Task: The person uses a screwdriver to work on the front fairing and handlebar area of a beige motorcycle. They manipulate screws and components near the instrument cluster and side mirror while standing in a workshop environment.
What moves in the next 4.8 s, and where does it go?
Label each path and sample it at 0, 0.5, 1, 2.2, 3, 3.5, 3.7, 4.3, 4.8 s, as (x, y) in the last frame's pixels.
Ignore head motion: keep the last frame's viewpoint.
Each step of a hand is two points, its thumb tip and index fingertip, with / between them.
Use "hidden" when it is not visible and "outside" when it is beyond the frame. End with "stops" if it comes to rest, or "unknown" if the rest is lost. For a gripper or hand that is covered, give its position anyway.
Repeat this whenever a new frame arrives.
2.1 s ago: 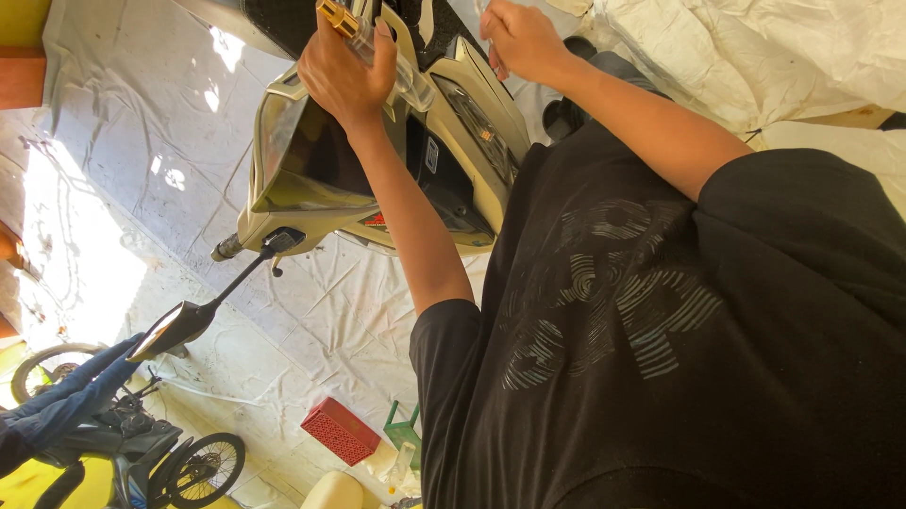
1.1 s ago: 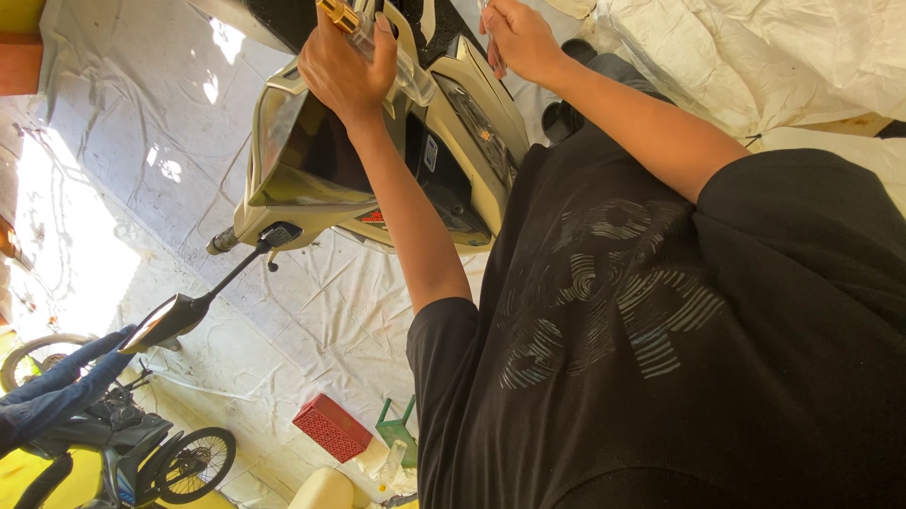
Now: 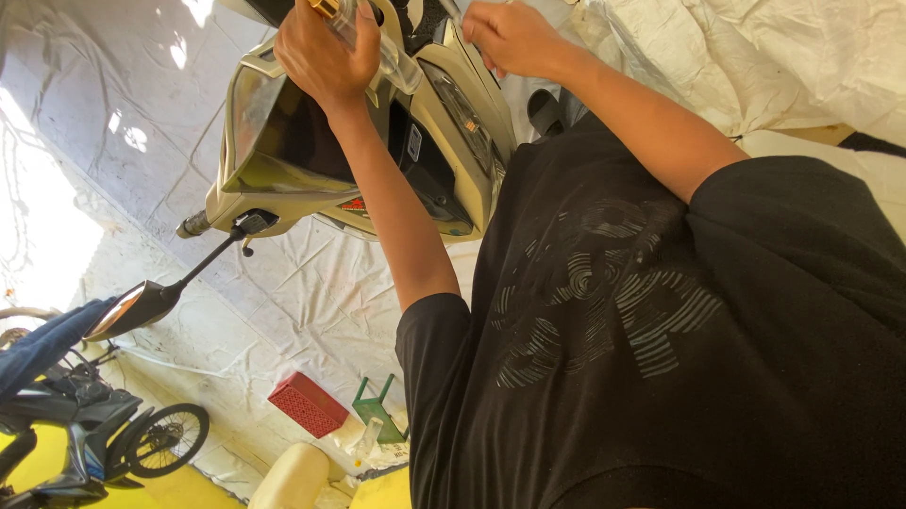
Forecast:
clear spray bottle with gold cap: (365, 38) (376, 53) (386, 62) stops
thin screwdriver-like tool: (453, 13) (447, 17) (442, 20) (464, 19) (452, 10) (463, 17) (439, 24) (442, 18) (463, 24)
left hand: (359, 6)/outside (375, 26)/(350, 20) (388, 34)/(358, 29) (387, 29)/(358, 28) (388, 34)/(359, 30) stops
right hand: (463, 27)/(468, 46) (483, 11)/(485, 29) (461, 32)/(465, 49) (470, 17)/(469, 33) (466, 26)/(464, 36) (467, 27)/(462, 33) (461, 39)/(459, 50) (460, 34)/(463, 50) (472, 24)/(467, 39)

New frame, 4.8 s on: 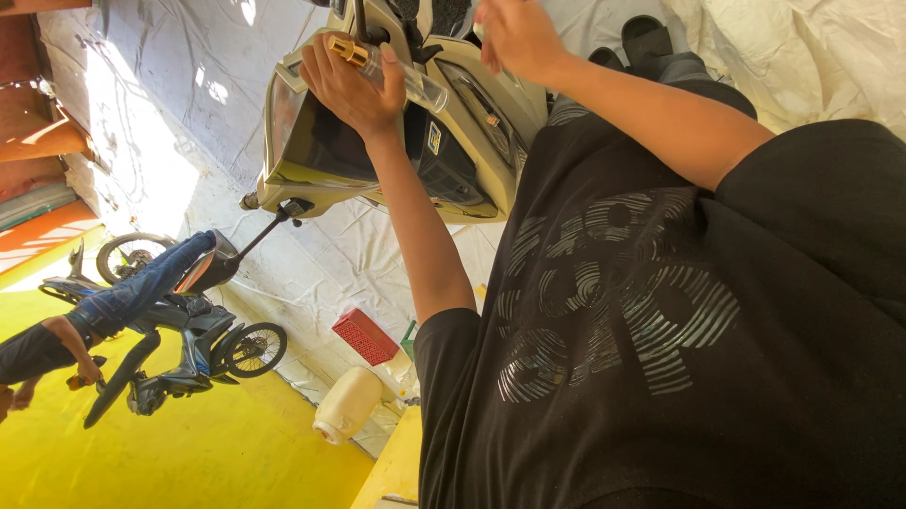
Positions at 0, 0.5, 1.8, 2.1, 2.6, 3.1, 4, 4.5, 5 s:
thin screwdriver-like tool: (473, 17) (455, 19) (475, 35) (475, 36) (450, 45) (474, 38) (444, 45) (472, 35) (446, 45)
left hand: (389, 45)/(358, 43) (389, 47)/(360, 43) (385, 48)/(357, 46) (387, 50)/(356, 46) (387, 52)/(358, 45) (388, 50)/(356, 40) (390, 43)/(347, 18) (388, 46)/(344, 17) (387, 44)/(356, 38)
right hand: (482, 18)/(477, 32) (478, 28)/(476, 44) (481, 23)/(475, 44) (478, 19)/(477, 40) (468, 53)/(475, 71) (478, 25)/(477, 50) (463, 54)/(470, 69) (474, 29)/(482, 57) (467, 46)/(471, 63)

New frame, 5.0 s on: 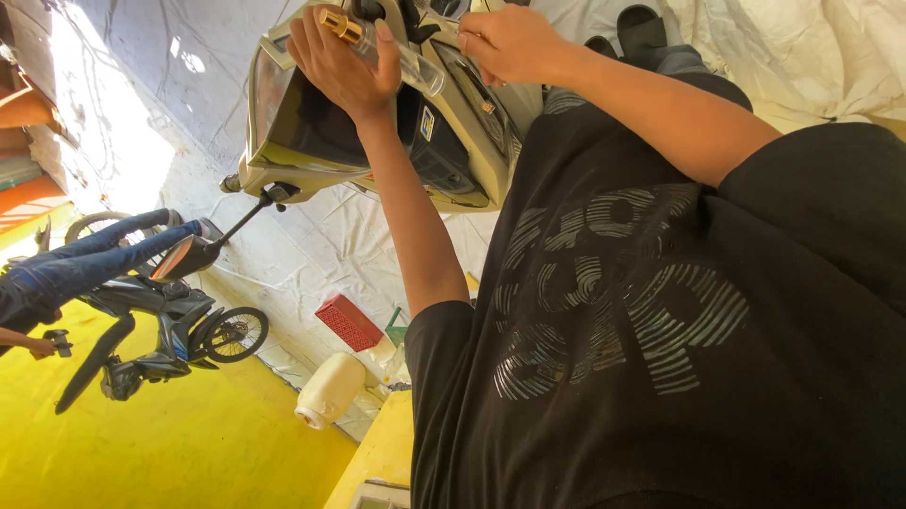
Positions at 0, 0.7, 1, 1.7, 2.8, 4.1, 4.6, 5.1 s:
thin screwdriver-like tool: (446, 27) (445, 27) (445, 25) (441, 24) (464, 9) (471, 16) (495, 9) (471, 17)
left hand: (384, 23)/(352, 15) (384, 25)/outside (383, 23)/outside (378, 20)/(348, 12) (381, 23)/(341, 1) (378, 26)/outside (375, 29)/(325, 1) (376, 27)/outside
right hand: (468, 29)/(472, 47) (464, 30)/(473, 50) (465, 28)/(476, 48) (459, 38)/(469, 49) (472, 18)/(481, 39) (479, 4)/(481, 25) outside/(502, 39) outside/(477, 22)

